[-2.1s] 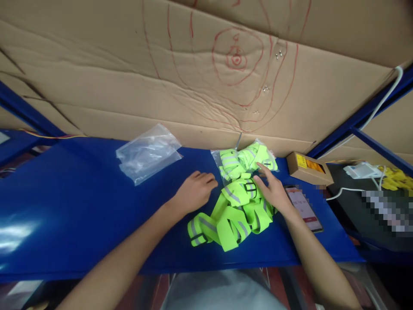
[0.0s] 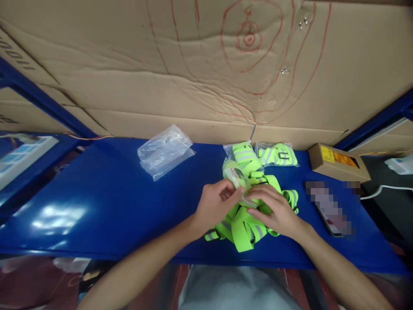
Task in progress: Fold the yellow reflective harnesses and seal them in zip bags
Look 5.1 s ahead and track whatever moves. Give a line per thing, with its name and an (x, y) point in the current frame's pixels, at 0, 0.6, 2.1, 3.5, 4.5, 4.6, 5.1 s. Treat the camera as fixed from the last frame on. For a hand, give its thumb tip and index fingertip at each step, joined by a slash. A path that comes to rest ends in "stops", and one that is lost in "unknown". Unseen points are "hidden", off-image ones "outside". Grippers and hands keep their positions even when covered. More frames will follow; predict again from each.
clear zip bag: (237, 179) (243, 179) (243, 182) (255, 195) (260, 188) (259, 188) (206, 139)
yellow reflective harness: (237, 177) (241, 177) (241, 179) (251, 193) (256, 188) (256, 188) (289, 165)
left hand: (243, 190)/(233, 199) (248, 200)/(251, 201) (247, 206)/(245, 212) (240, 207)/(239, 182) (238, 192)/(232, 191) (238, 192)/(231, 193) (187, 141)/(188, 143)
right hand: (248, 209)/(245, 199) (256, 202)/(254, 199) (253, 201)/(252, 187) (261, 209)/(256, 187) (261, 200)/(260, 180) (261, 197)/(260, 179) (292, 169)/(295, 159)

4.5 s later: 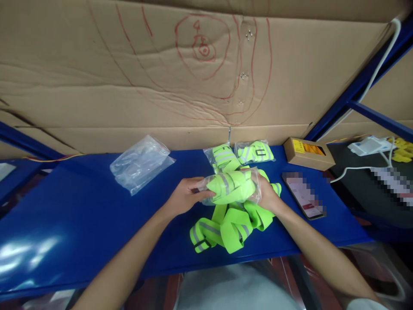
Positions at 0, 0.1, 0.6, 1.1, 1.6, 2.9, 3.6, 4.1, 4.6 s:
clear zip bag: (231, 187) (230, 186) (178, 145) (176, 140) (142, 143) (141, 161) (125, 167) (118, 168) (118, 168)
clear zip bag: (222, 158) (222, 158) (222, 158) (222, 158) (219, 162) (225, 177) (224, 177) (218, 175) (218, 181)
clear zip bag: (148, 173) (148, 173) (148, 173) (148, 173) (148, 173) (110, 181) (92, 179) (86, 181) (86, 181)
yellow reflective harness: (232, 187) (231, 186) (261, 160) (251, 153) stops
yellow reflective harness: (225, 158) (225, 158) (225, 158) (225, 158) (223, 160) (228, 178) (226, 178) (218, 177) (219, 183)
left hand: (214, 193)/(211, 194) (214, 193)/(209, 196) (158, 151)/(161, 152) (153, 151)/(175, 155) (129, 154)/(150, 151) (174, 171)/(159, 153) (157, 161)/(155, 159) (212, 188)/(210, 168) (208, 182)/(208, 170)
right hand: (237, 197)/(236, 179) (236, 195)/(236, 177) (263, 164)/(266, 154) (271, 167)/(280, 155) (222, 174)/(219, 165) (231, 183)/(236, 168) (231, 186)/(239, 170) (243, 188)/(246, 173) (236, 182)/(236, 181)

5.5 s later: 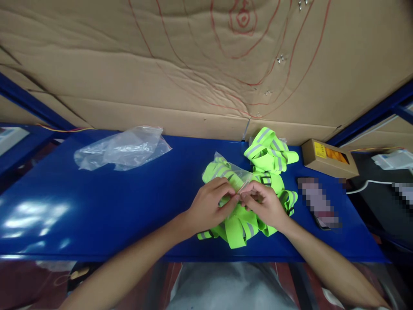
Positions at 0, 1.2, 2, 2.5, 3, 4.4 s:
clear zip bag: (226, 176) (227, 178) (230, 172) (236, 174) (217, 161) (133, 145)
yellow reflective harness: (269, 152) (269, 152) (269, 152) (269, 152) (269, 152) (246, 155)
yellow reflective harness: (224, 177) (226, 177) (230, 173) (239, 176) (246, 172) (252, 199)
left hand: (238, 197)/(233, 201) (230, 189)/(231, 190) (215, 165)/(211, 158) (216, 166)/(210, 165) (200, 153)/(193, 151) (248, 216)/(250, 185)
right hand: (240, 196)/(243, 200) (242, 192)/(249, 177) (246, 189)/(249, 169) (249, 185)/(255, 168) (258, 180)/(267, 177) (262, 174)/(250, 164)

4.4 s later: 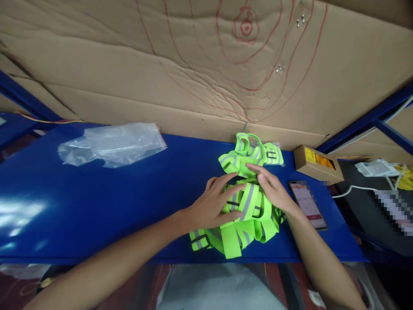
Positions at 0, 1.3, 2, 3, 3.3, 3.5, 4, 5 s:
clear zip bag: (271, 154) (261, 155) (238, 187) (246, 190) (246, 190) (245, 189) (247, 186) (240, 190)
yellow reflective harness: (242, 157) (213, 155) stops
yellow reflective harness: (247, 200) (211, 186) stops
yellow reflective harness: (272, 155) (262, 156) (242, 186) (248, 185) (247, 186) (247, 186) (246, 185) (241, 189)
left hand: (242, 217)/(245, 187) (231, 192)/(232, 186) (228, 200)/(220, 205) (240, 208)/(232, 218) (242, 209)/(235, 218) (241, 210)/(235, 219) (225, 194)/(226, 193) (229, 206)/(227, 182)
right hand: (256, 176)/(245, 166) (267, 167)/(269, 155) (253, 199)/(252, 185) (242, 208)/(244, 210) (244, 209)/(248, 214) (251, 204)/(255, 211) (249, 198)/(250, 201) (256, 174)/(254, 167)

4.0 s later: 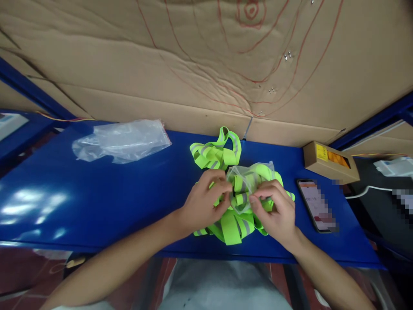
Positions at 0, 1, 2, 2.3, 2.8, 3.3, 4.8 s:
clear zip bag: (250, 185) (244, 188) (320, 152) (295, 154) (255, 165) (217, 147) (169, 170)
yellow reflective harness: (250, 183) (246, 187) (216, 160) (231, 172) (241, 171) (241, 171) (260, 147)
yellow reflective harness: (232, 227) (232, 227) (232, 227) (232, 227) (232, 227) (231, 226) (237, 170)
left hand: (228, 192)/(229, 192) (232, 204)/(231, 180) (210, 167)/(201, 149) (224, 191)/(224, 166) (232, 213)/(240, 186) (194, 154)/(191, 141) (176, 184)/(174, 160)
right hand: (252, 197)/(254, 200) (261, 171)/(259, 165) (349, 155)/(364, 155) (314, 159)/(319, 161) (274, 191)/(276, 202) (233, 219)/(230, 220) (251, 190)/(248, 173)

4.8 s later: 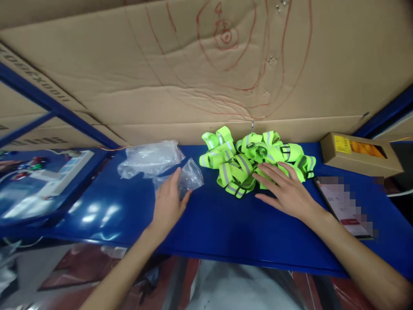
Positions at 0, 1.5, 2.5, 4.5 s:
clear zip bag: (154, 157) (147, 162) (148, 163) (153, 161)
clear zip bag: (181, 180) (152, 159) (153, 161) (149, 161)
clear zip bag: (132, 166) (125, 170) (126, 170) (129, 168)
yellow reflective harness: (218, 148) (218, 148) (218, 148) (236, 146)
left hand: (189, 192)/(184, 171) (161, 152)/(159, 150) (164, 149)/(159, 142) (239, 150)/(223, 135)
right hand: (257, 193)/(252, 177) (256, 197)/(248, 188) (256, 197)/(249, 190) (272, 176)/(269, 173)

